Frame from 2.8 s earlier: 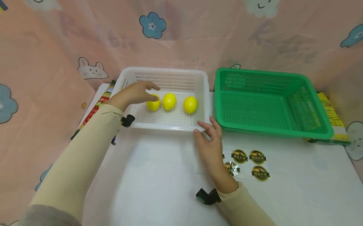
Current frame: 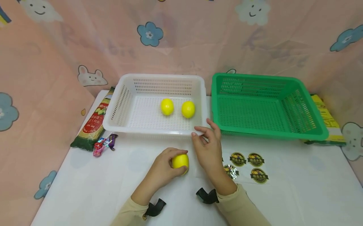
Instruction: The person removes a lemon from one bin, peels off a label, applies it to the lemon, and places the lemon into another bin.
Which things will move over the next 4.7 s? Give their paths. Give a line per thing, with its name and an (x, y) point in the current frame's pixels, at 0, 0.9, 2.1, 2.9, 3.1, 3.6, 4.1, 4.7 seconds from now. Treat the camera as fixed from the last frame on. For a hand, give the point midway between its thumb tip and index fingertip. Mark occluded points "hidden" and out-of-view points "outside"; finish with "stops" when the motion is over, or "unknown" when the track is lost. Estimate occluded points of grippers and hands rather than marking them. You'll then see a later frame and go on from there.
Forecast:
yellow lemon: (180, 163) (131, 155) stops
black and gold label: (217, 159) (217, 159) (217, 159) (226, 159) (227, 161) (231, 163) (237, 160) (238, 162)
black and gold label: (230, 171) (230, 171) (230, 171) (234, 175) (236, 175) (241, 178) stops
clear sticker sheet: (234, 166) (234, 166) (233, 168) (234, 166) (235, 167) (238, 169) (248, 173) (248, 173)
left hand: (192, 159) (224, 174) (219, 164) (225, 163) (225, 164) (227, 160) (232, 179) (190, 155)
right hand: (198, 132) (228, 148) (231, 159) (235, 157) (236, 159) (241, 160) (247, 161) (248, 164)

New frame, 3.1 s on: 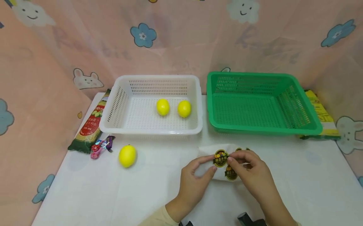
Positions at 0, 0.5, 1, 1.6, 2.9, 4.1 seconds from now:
yellow lemon: (128, 156) (128, 156) (128, 156) (128, 156) (130, 155) (187, 154)
black and gold label: (221, 158) (224, 160) (230, 157) (232, 159) (227, 161) (199, 154)
clear sticker sheet: (229, 164) (231, 165) (240, 169) stops
left hand: (221, 162) (223, 158) (229, 176) (187, 154) (143, 151) (193, 154)
right hand: (231, 156) (237, 157) (243, 158) (243, 161) (238, 162) (212, 152)

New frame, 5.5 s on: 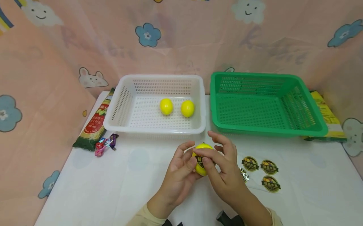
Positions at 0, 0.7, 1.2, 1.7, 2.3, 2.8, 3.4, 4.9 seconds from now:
yellow lemon: (203, 158) (201, 157) (201, 159) (204, 160) (203, 162) (203, 159) (200, 160) (195, 159)
left hand: (201, 149) (197, 149) (206, 152) (207, 153) (209, 157) (206, 156) (203, 155) (198, 154)
right hand: (207, 154) (212, 144) (208, 150) (211, 149) (208, 151) (210, 153) (205, 151) (274, 128)

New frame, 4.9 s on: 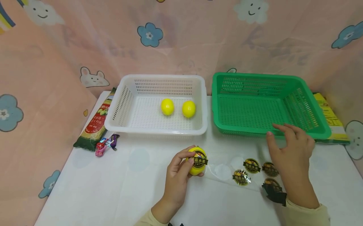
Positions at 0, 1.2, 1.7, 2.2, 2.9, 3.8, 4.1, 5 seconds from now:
yellow lemon: (196, 161) (243, 106) (248, 122) (245, 123) stops
black and gold label: (199, 160) hidden hidden (250, 121) stops
left hand: (199, 156) (258, 104) (260, 111) (246, 106) (187, 112) (176, 94) (179, 89) (177, 102)
right hand: (277, 130) (278, 131) (278, 132) (278, 131) (255, 122) (198, 133) stops

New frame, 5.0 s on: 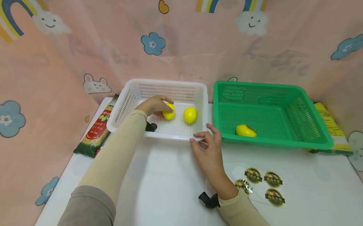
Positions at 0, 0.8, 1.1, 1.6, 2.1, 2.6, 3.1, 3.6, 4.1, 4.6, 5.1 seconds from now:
yellow lemon: (168, 111) (176, 123) (180, 153) (180, 170) (179, 170) (185, 170) stops
black and gold label: (243, 187) (243, 187) (243, 187) (243, 187) (243, 187) (243, 187) (243, 187) (241, 186) (249, 181) (247, 184) (251, 188)
clear sticker sheet: (248, 181) (248, 181) (248, 181) (248, 181) (248, 181) (248, 181) (248, 181) (248, 180) (247, 171) (246, 172) (246, 179)
left hand: (178, 108) (185, 118) (189, 150) (191, 166) (190, 165) (222, 182) (241, 183) (237, 176) (238, 173) (238, 178) (240, 179)
right hand: (197, 139) (197, 139) (197, 139) (197, 138) (208, 142) (258, 173) (256, 188) (258, 185) (260, 176) (259, 181) (264, 183)

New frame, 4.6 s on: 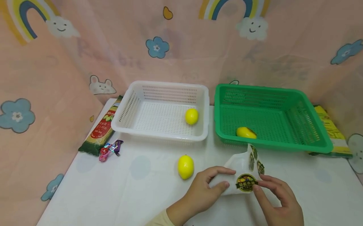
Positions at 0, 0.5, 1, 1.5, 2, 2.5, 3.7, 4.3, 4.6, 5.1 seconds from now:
yellow lemon: (185, 167) (185, 167) (185, 167) (185, 167) (185, 166) (189, 160) (201, 158) (199, 160) (199, 164) (201, 171)
black and gold label: (247, 183) (250, 187) (252, 187) (251, 185) (245, 185) (228, 174) (209, 159) (203, 163) (199, 165) (200, 169)
clear sticker sheet: (245, 171) (245, 177) (248, 183) stops
left hand: (238, 177) (240, 178) (238, 195) (218, 175) (197, 165) (200, 158) (206, 154) (201, 153) (200, 155) (200, 157)
right hand: (259, 180) (264, 183) (264, 184) (265, 182) (257, 182) (240, 170) (221, 156) (216, 160) (217, 162) (216, 159)

